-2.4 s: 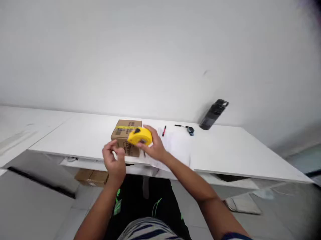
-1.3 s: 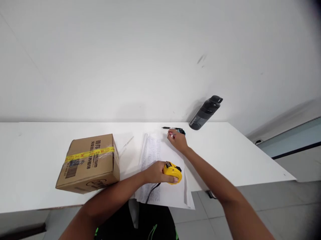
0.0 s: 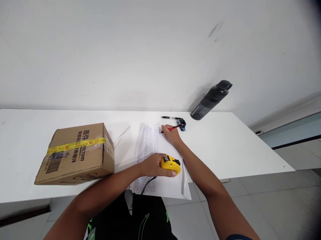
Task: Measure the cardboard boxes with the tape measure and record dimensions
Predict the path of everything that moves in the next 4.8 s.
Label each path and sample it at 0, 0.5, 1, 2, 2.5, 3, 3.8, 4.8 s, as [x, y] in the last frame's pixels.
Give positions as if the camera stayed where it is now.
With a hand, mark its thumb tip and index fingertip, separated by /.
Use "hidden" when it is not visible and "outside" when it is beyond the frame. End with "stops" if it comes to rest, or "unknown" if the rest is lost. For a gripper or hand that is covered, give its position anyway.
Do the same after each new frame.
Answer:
yellow tape measure: [171, 165] [170, 165] [170, 165] [170, 167] [87, 215] [41, 158] [71, 171] [75, 150]
small cardboard box with yellow tape: [77, 153] [77, 153] [77, 153] [77, 153] [77, 153] [92, 167] [98, 164] [91, 165]
red pen: [171, 129] [171, 129] [172, 128] [165, 133] hidden hidden outside outside
left hand: [177, 177]/[174, 169] [177, 176]/[174, 169] [177, 176]/[174, 170] [176, 181]/[173, 165] outside/[78, 186] [43, 184]/[59, 167] [49, 179]/[52, 156] [51, 219]/[26, 200]
right hand: [163, 126]/[164, 133] [163, 126]/[165, 133] [164, 125]/[164, 132] [159, 128]/[158, 128] outside/[85, 183] [37, 170]/[33, 144] [67, 186]/[55, 164] [67, 164]/[67, 136]

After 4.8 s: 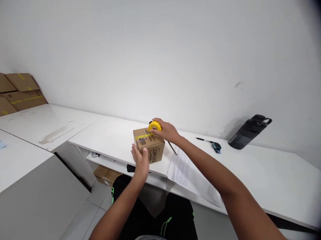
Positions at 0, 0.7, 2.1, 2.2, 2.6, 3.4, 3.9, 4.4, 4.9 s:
yellow tape measure: [155, 127] [145, 128] [153, 132] [151, 132] [136, 138] [168, 145] [171, 146] [156, 134] [177, 177]
small cardboard box with yellow tape: [149, 145] [149, 151] [147, 151] [148, 152] [148, 157] [149, 152] [151, 152] [148, 152] [142, 144]
left hand: [142, 149]/[131, 142] [137, 137]/[135, 138] [127, 145]/[125, 143] [129, 145]/[122, 142] [137, 147]/[134, 145] [136, 147]/[137, 144] [136, 147]/[136, 145] [135, 146]/[133, 143] [179, 185]/[179, 174]
right hand: [152, 130]/[152, 121] [143, 131]/[142, 124] [151, 131]/[153, 125] [147, 133]/[149, 126] [135, 142]/[131, 132] [167, 149]/[162, 141] [170, 150]/[165, 140] [155, 138]/[155, 126] [190, 184]/[179, 168]

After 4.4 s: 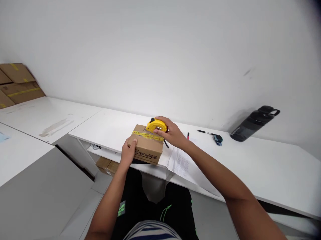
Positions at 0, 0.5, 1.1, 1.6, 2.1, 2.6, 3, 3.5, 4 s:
yellow tape measure: [156, 126] [177, 169] [200, 144] stops
small cardboard box with yellow tape: [148, 144] [145, 135] stops
red pen: [188, 135] [188, 135] [188, 135] [207, 134] [209, 138] stops
left hand: [134, 139]/[133, 136] [180, 176]/[179, 165] [208, 151]/[205, 146] [205, 148]/[201, 148] stops
right hand: [156, 130]/[155, 118] [190, 175]/[179, 160] [209, 136]/[200, 134] [205, 130]/[202, 131] [201, 129]/[202, 137] [201, 132]/[202, 138] [202, 132]/[204, 137] stops

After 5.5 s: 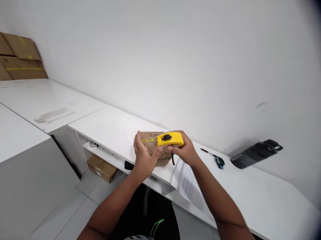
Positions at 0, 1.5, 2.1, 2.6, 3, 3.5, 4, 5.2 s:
yellow tape measure: [170, 139] [184, 141] [151, 136] [158, 139] [186, 158] [195, 165] [174, 137] [168, 141]
small cardboard box with yellow tape: [155, 149] [159, 153] [160, 162] [163, 163] [163, 157] [163, 155] [160, 152] [156, 153]
left hand: [161, 147]/[140, 132] [148, 143]/[145, 137] [148, 145]/[143, 136] [150, 145]/[150, 138] [151, 144]/[151, 139] [151, 143]/[150, 137] [149, 149]/[143, 143] [148, 142]/[144, 141]
right hand: [166, 147]/[169, 134] [179, 145]/[181, 136] [149, 142]/[150, 132] [155, 144]/[157, 134] [181, 163]/[185, 152] [190, 170]/[194, 161] [170, 140]/[175, 134] [164, 145]/[168, 138]

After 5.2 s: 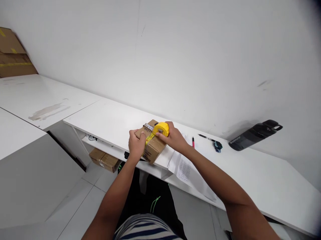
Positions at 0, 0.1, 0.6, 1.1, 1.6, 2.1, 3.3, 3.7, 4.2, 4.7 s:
yellow tape measure: [161, 129] [169, 134] [176, 140] [162, 115] [161, 114] [139, 126] [157, 129] [180, 147] [189, 153] [188, 152]
small cardboard box with yellow tape: [152, 142] [152, 141] [154, 141] [150, 141] [146, 144] [143, 151] [159, 153] [160, 147] stops
left hand: [142, 132]/[138, 131] [143, 132]/[139, 131] [142, 132]/[138, 130] [134, 129]/[132, 129] [129, 134]/[128, 132] [126, 137]/[131, 130] [143, 138]/[144, 129] [144, 136]/[146, 129] stops
right hand: [157, 134]/[162, 126] [163, 138]/[169, 130] [171, 145]/[178, 137] [160, 117]/[167, 111] [163, 112]/[158, 113] [135, 134]/[138, 122] [154, 134]/[158, 126] [176, 152]/[182, 142] [186, 156]/[191, 149] [186, 157]/[191, 148]

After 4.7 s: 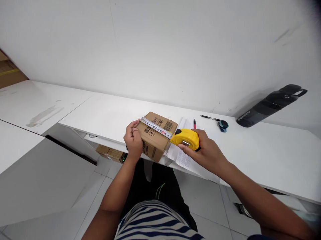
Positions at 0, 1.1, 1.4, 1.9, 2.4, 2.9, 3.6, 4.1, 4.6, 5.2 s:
yellow tape measure: [186, 139] [154, 104] [141, 97] stops
small cardboard box with yellow tape: [156, 136] [145, 120] [146, 119] [145, 108] stops
red pen: [195, 124] [195, 124] [195, 124] [192, 127] [202, 125] [207, 130] stops
white paper sheets with handwriting: [194, 151] [194, 151] [194, 151] [194, 151] [187, 159] [190, 154] stops
left hand: [135, 128]/[137, 122] [131, 116]/[134, 111] [131, 112]/[134, 109] [147, 120]/[146, 114] [181, 133]/[179, 128] [182, 135]/[181, 126] [182, 135]/[181, 126] unknown
right hand: [180, 146]/[187, 135] [157, 99]/[160, 105] [156, 99]/[162, 97] [192, 123]/[192, 118] [196, 123]/[196, 126] [194, 125]/[192, 133] stops

